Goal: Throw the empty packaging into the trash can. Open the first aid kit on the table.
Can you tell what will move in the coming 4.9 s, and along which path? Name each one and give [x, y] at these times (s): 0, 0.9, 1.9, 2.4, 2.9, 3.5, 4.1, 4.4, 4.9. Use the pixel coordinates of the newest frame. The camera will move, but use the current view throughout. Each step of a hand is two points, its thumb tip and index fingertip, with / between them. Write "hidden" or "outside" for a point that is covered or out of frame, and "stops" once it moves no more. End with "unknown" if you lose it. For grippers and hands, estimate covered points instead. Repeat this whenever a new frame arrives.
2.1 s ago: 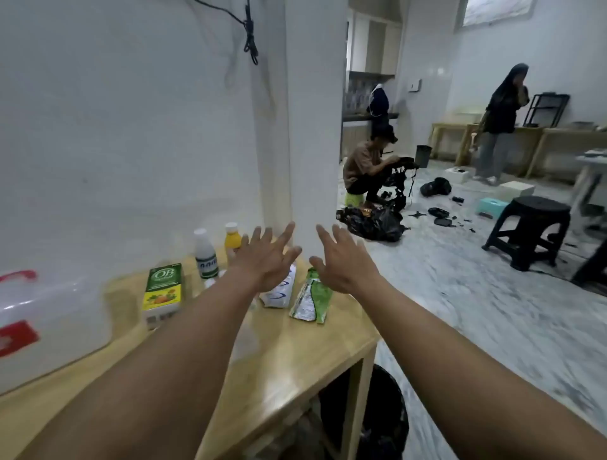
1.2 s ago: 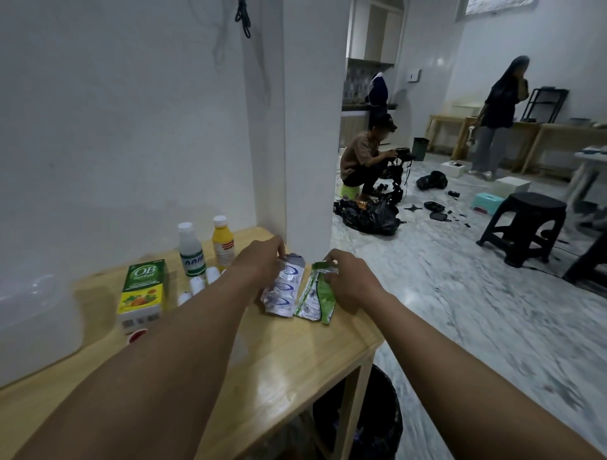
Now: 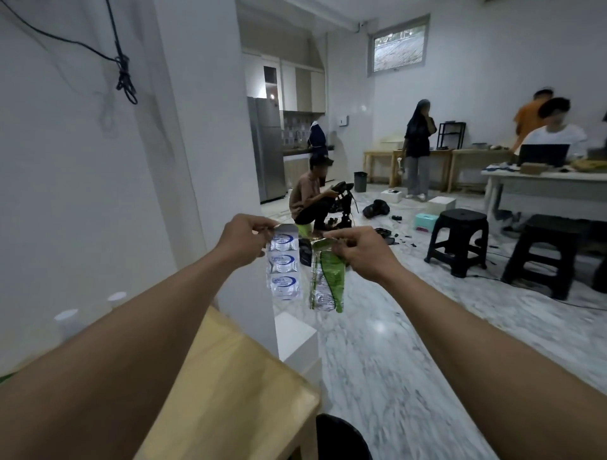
silver and blue blister strip: [284, 263] [305, 324] outside outside hidden hidden hidden hidden hidden
green foil sachet: [327, 277] [341, 385] hidden hidden hidden hidden hidden hidden hidden
left hand: [269, 231]/[277, 227] [295, 308]/[304, 302] [304, 328]/[316, 328] [248, 291]/[251, 278] outside outside outside outside outside
right hand: [335, 244]/[326, 234] [351, 360]/[340, 353] [364, 348]/[352, 341] [297, 296]/[301, 283] [111, 300]/[129, 268] outside outside outside outside

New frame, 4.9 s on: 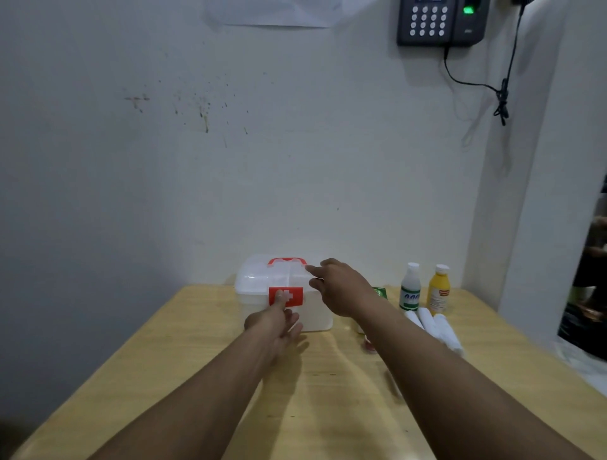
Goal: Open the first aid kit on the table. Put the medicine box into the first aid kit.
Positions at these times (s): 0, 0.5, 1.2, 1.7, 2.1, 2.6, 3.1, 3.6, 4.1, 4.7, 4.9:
left hand: [287, 293]/[285, 307] [279, 283]/[280, 293] [270, 278]/[252, 263] [270, 266]/[244, 250] [241, 237]/[232, 234] [238, 254]/[239, 226] [252, 254]/[241, 228] [260, 247]/[247, 225] [301, 259]/[289, 236] [308, 293]/[299, 266] [306, 293]/[298, 265]
right hand: [318, 278]/[308, 261] [316, 279]/[307, 260] [318, 282]/[317, 260] [318, 278]/[332, 255] [322, 241]/[338, 250] [328, 244]/[336, 224] [319, 251]/[332, 224] [318, 246]/[335, 225] [327, 245]/[336, 228] [362, 312]/[366, 315] [350, 305]/[371, 308]

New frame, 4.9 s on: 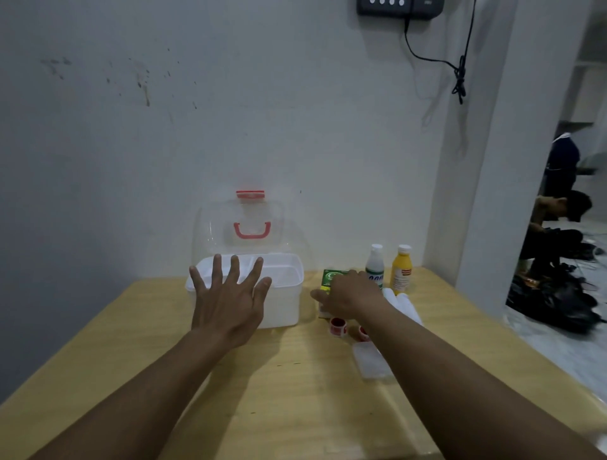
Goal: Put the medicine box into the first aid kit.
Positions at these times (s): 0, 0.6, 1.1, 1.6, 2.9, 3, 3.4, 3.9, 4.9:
green and yellow medicine box: [331, 286] [329, 256] [294, 241] [270, 267] [263, 280] stops
left hand: [266, 281]/[259, 252] [250, 276]/[242, 251] [234, 272]/[231, 253] [222, 273]/[224, 257] [227, 271]/[225, 258] [226, 271]/[225, 258] [225, 270]/[226, 259] [225, 271]/[227, 263] [243, 272]/[244, 254]
right hand: [314, 290]/[336, 292] [326, 263]/[341, 253] [313, 232]/[309, 227] [280, 251]/[284, 243] [261, 252]/[264, 244] [253, 250]/[259, 241] [243, 245]/[255, 240] [237, 242]/[247, 243] [257, 236]/[270, 240]

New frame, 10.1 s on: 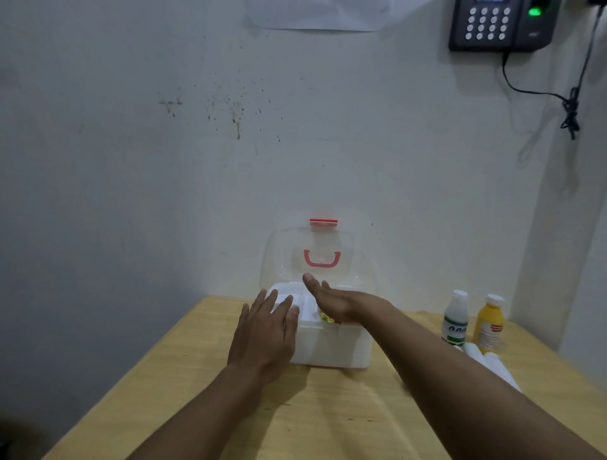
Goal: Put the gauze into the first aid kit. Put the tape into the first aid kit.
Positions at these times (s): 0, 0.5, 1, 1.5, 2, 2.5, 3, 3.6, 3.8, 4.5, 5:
red and white tape roll: [415, 383] [415, 383] [415, 383] [415, 383] [415, 383] [421, 390] [425, 397] [386, 324] [356, 301] [283, 287] [279, 293]
red and white tape roll: [454, 401] [454, 401] [454, 401] [454, 401] [454, 401] [457, 404] [469, 411] [438, 338] [401, 308] [319, 284] [295, 286]
left hand: [291, 307]/[290, 292] [290, 307]/[290, 293] [291, 307]/[291, 291] [330, 315]/[327, 289] [429, 386]/[423, 346] [430, 396]/[421, 374] [433, 396]/[424, 399] [400, 327]/[389, 313] [370, 305]/[360, 291] [292, 289]/[285, 278] [288, 292]/[278, 284]
right hand: [304, 273]/[308, 274] [305, 272]/[311, 276] [306, 272]/[315, 282] [352, 284]/[364, 277] [440, 363]/[437, 329] [450, 393]/[455, 400] [457, 407]/[463, 403] [426, 335]/[425, 328] [390, 306]/[389, 297] [310, 286]/[315, 280] [289, 289]/[294, 282]

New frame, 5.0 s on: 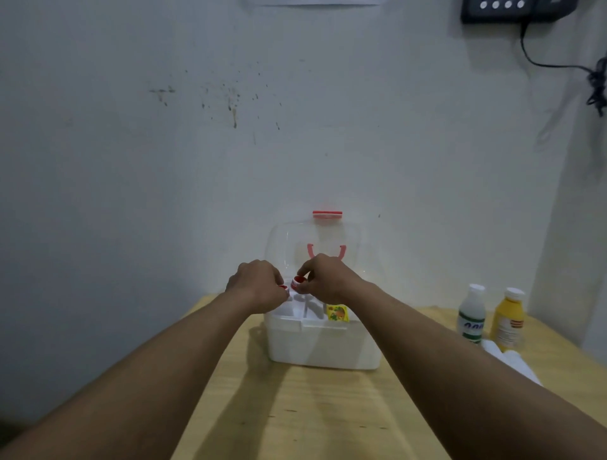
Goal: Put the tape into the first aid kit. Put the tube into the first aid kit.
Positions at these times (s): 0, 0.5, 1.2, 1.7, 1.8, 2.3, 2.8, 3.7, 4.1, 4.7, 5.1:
short white tube with blue print: [499, 388] [499, 388] [499, 388] [499, 388] [499, 388] [499, 388] [489, 379] [473, 365] [480, 331] [348, 283] [290, 291]
long white tube roll: [562, 411] [562, 411] [562, 411] [562, 411] [562, 411] [562, 411] [555, 405] [544, 390] [554, 349] [420, 303] [339, 294]
left hand: [291, 289]/[281, 280] [285, 289]/[280, 285] [335, 276]/[327, 264] [469, 328]/[454, 294] [484, 343]/[470, 308] [481, 381]/[474, 354] [482, 360]/[459, 365] [454, 352]/[436, 366] [457, 315]/[444, 342] [343, 277]/[337, 290] [285, 290]/[285, 291]
right hand: [292, 286]/[298, 278] [301, 287]/[298, 284] [361, 279]/[358, 272] [488, 318]/[476, 302] [508, 329]/[497, 318] [511, 373]/[514, 379] [504, 374]/[480, 355] [480, 360]/[491, 365] [484, 311]/[489, 317] [389, 275]/[398, 286] [334, 280]/[344, 283]

